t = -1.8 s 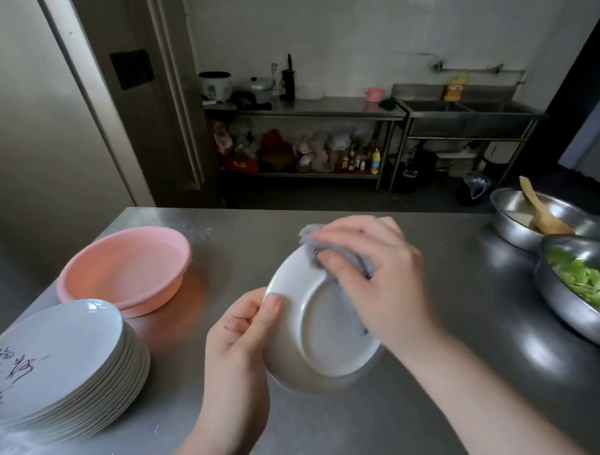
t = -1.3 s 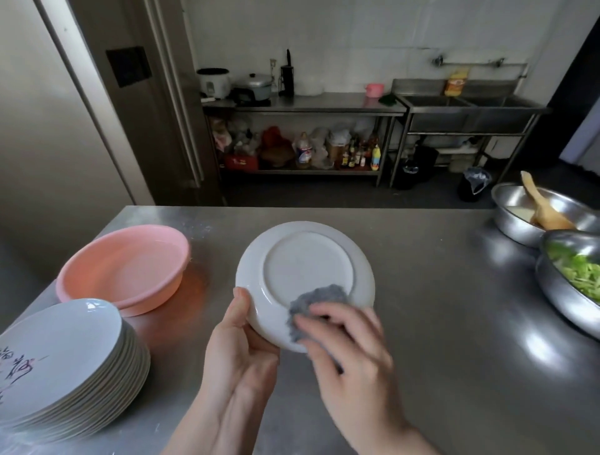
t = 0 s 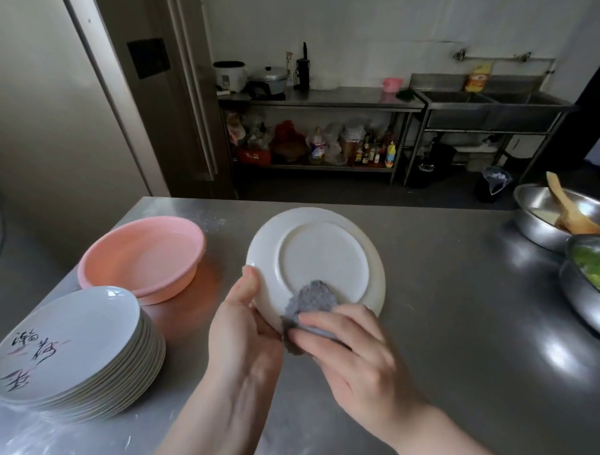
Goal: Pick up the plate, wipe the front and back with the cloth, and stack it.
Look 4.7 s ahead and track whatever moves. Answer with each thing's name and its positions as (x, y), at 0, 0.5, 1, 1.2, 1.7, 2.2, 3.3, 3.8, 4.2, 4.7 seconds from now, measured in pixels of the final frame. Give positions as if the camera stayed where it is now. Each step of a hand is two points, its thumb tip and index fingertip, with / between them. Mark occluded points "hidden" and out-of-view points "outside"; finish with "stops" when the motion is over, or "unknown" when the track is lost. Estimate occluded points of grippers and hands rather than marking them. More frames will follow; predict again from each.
gray cloth: (309, 310) (366, 250) (361, 265) (345, 269) (372, 318) (428, 354) (402, 331) (307, 344) (167, 365) (101, 362)
white plate with calligraphy: (316, 272) (338, 303) (327, 307) (323, 318) (306, 292) (338, 276) (338, 291) stops
white plate with calligraphy: (67, 343) (67, 343) (67, 343) (67, 343) (67, 343) (67, 343) (67, 343) (67, 343) (67, 343) (96, 340)
left hand: (253, 262)/(279, 265) (304, 276)/(315, 280) (303, 278)/(312, 281) (298, 281)/(309, 284) (250, 268)/(268, 272) (338, 283)/(337, 288) (346, 325)/(351, 310) (217, 371)/(221, 355) outside (13, 350)/outside
right hand: (317, 328)/(300, 321) (352, 240)/(343, 224) (336, 248)/(341, 239) (316, 258)/(321, 246) (363, 281)/(364, 278) (428, 315)/(423, 316) (400, 302)/(396, 302) (293, 347)/(289, 330) (155, 367)/(144, 351) (97, 352)/(86, 337)

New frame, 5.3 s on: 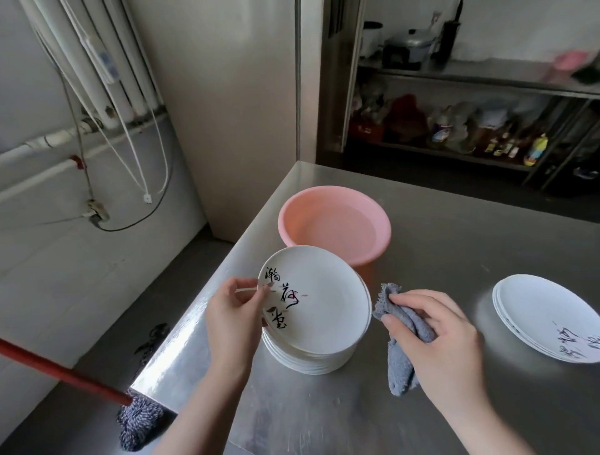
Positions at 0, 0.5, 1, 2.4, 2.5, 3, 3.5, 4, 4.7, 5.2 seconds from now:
gray cloth: (399, 338) outside outside outside outside (539, 413) (549, 410) (545, 410) (577, 414) (579, 418)
white plate with calligraphy: (314, 299) (466, 363) (546, 454) outside outside outside outside outside outside outside
left hand: (266, 284)/(261, 286) (431, 328)/(424, 323) (534, 438)/(525, 439) (523, 432)/(537, 420) (524, 431)/(529, 414) (517, 412)/(518, 407) (517, 414)/(519, 410) (527, 409)/(518, 414) outside outside
right hand: (386, 321)/(390, 304) outside outside outside outside (548, 435)/(533, 417) (553, 426)/(544, 410) (557, 430)/(542, 414) (578, 428)/(574, 418) (579, 434)/(573, 423)

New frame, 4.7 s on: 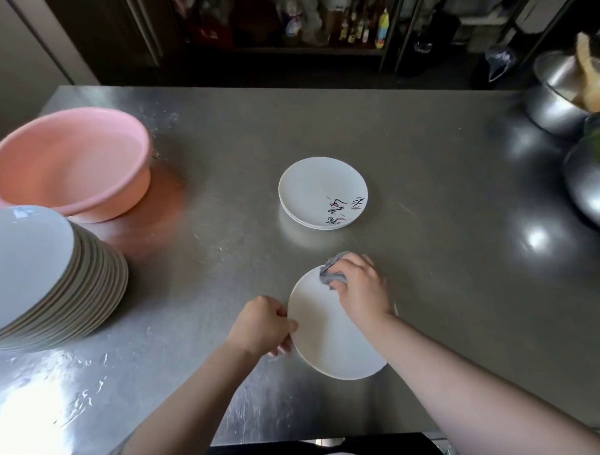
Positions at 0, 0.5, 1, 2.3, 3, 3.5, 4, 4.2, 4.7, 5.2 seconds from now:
gray cloth: (333, 270) (333, 274) (328, 280) (378, 285) (392, 309) (400, 273) (347, 259) (325, 226) (374, 183) (310, 197)
white plate with calligraphy: (341, 321) (341, 323) (344, 329) (322, 299) (319, 295) (322, 275) (337, 261) (349, 266) (326, 261) (316, 269)
left hand: (285, 328)/(285, 336) (284, 326)/(281, 334) (288, 333)/(282, 341) (290, 307)/(284, 291) (329, 345)/(325, 338) (265, 249)/(274, 270) (262, 238)/(289, 239) (277, 240)/(301, 240) (277, 227)/(294, 244) (265, 220)/(283, 233)
right hand: (333, 282)/(331, 274) (333, 286)/(330, 279) (331, 294)/(326, 286) (371, 286)/(369, 273) (381, 302)/(382, 290) (384, 261)/(386, 241) (352, 270)/(334, 252) (330, 239)/(316, 216) (359, 185)/(353, 156) (298, 204)/(291, 173)

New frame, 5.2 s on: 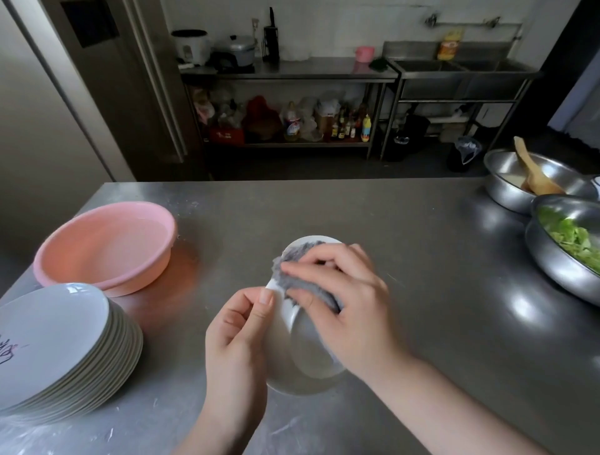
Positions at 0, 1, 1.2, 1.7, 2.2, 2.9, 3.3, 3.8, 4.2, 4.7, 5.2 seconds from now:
gray cloth: (302, 275) (299, 305) (289, 301) (383, 277) (317, 248) (371, 290) (397, 294) (396, 287) (394, 303) (355, 314) (212, 353)
white plate with calligraphy: (307, 328) (319, 274) (322, 273) (309, 292) (318, 306) (309, 296) (322, 242) (319, 255) (318, 262) stops
left hand: (271, 292)/(283, 301) (257, 271)/(293, 275) (262, 271)/(291, 274) (247, 278)/(259, 277) (282, 274)/(291, 286) (259, 271)/(271, 278) (314, 238)/(311, 243) (331, 266)/(328, 269) (330, 294)/(334, 288) (262, 317)/(266, 306) (52, 420)/(32, 402)
right hand: (293, 280)/(288, 258) (305, 315)/(286, 302) (294, 310)/(271, 299) (372, 263)/(366, 251) (304, 253)/(301, 237) (364, 271)/(364, 260) (391, 276)/(391, 266) (390, 273)/(392, 264) (386, 287)/(388, 278) (341, 301)/(343, 289) (194, 349)/(182, 342)

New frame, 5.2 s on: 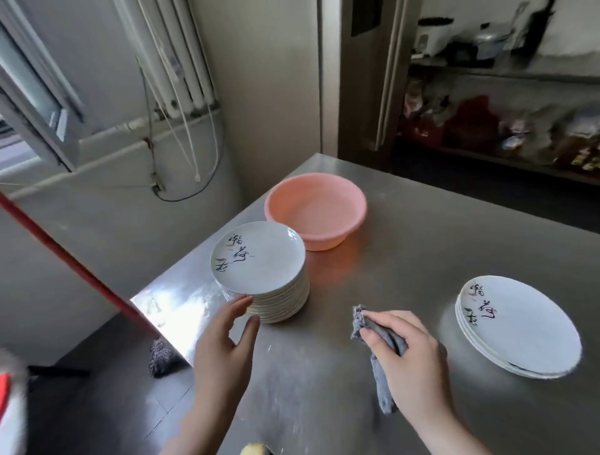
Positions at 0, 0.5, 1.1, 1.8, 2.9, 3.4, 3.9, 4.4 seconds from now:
gray cloth: (379, 350) (271, 282) (258, 271) (318, 303) outside (501, 450) outside (459, 399)
white plate with calligraphy: (258, 257) (284, 271) (286, 273) (317, 278) outside outside outside outside
left hand: (256, 319)/(255, 301) (219, 253)/(218, 242) (222, 243)/(216, 243) (245, 241)/(247, 227) (426, 440)/(431, 429) (427, 422)/(438, 412) (420, 417)/(436, 411) (441, 390)/(437, 391)
right hand: (362, 334)/(358, 324) (270, 271)/(263, 260) (262, 260)/(252, 245) (330, 287)/(324, 271) outside (502, 449)/(493, 416) outside (467, 420)/(454, 404)

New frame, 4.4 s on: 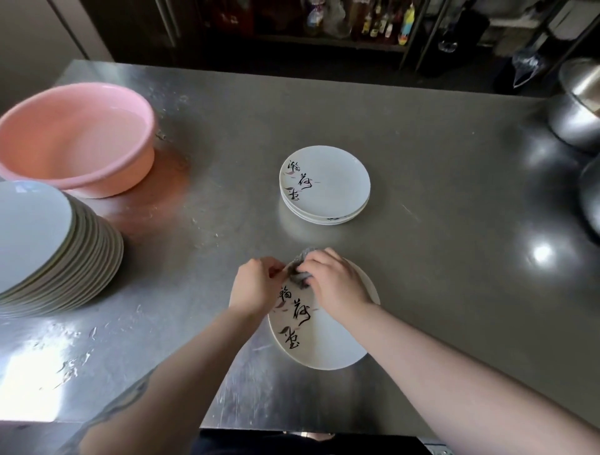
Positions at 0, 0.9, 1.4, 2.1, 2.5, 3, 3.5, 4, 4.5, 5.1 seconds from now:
gray cloth: (301, 268) (322, 271) (342, 270) (322, 273) (346, 270) (353, 268) (341, 269) (322, 336) (387, 325) (427, 293)
white plate with calligraphy: (323, 311) (339, 320) (332, 317) (344, 314) (342, 318) (324, 301) (319, 298) (322, 297) (320, 299) (299, 258)
left hand: (287, 270)/(286, 271) (294, 298)/(284, 299) (281, 305)/(281, 304) (296, 280)/(293, 279) (289, 312)/(286, 319) (276, 287)/(273, 298) (280, 274)/(273, 284) (278, 278)/(274, 287) (318, 368)/(318, 339) (268, 246)/(277, 259)
right hand: (310, 281)/(299, 274) (333, 285)/(319, 278) (346, 280)/(336, 271) (333, 286)/(320, 278) (356, 283)/(342, 273) (364, 278)/(349, 270) (347, 279)/(334, 270) (321, 342)/(309, 334) (379, 314)/(377, 302) (418, 271)/(423, 258)

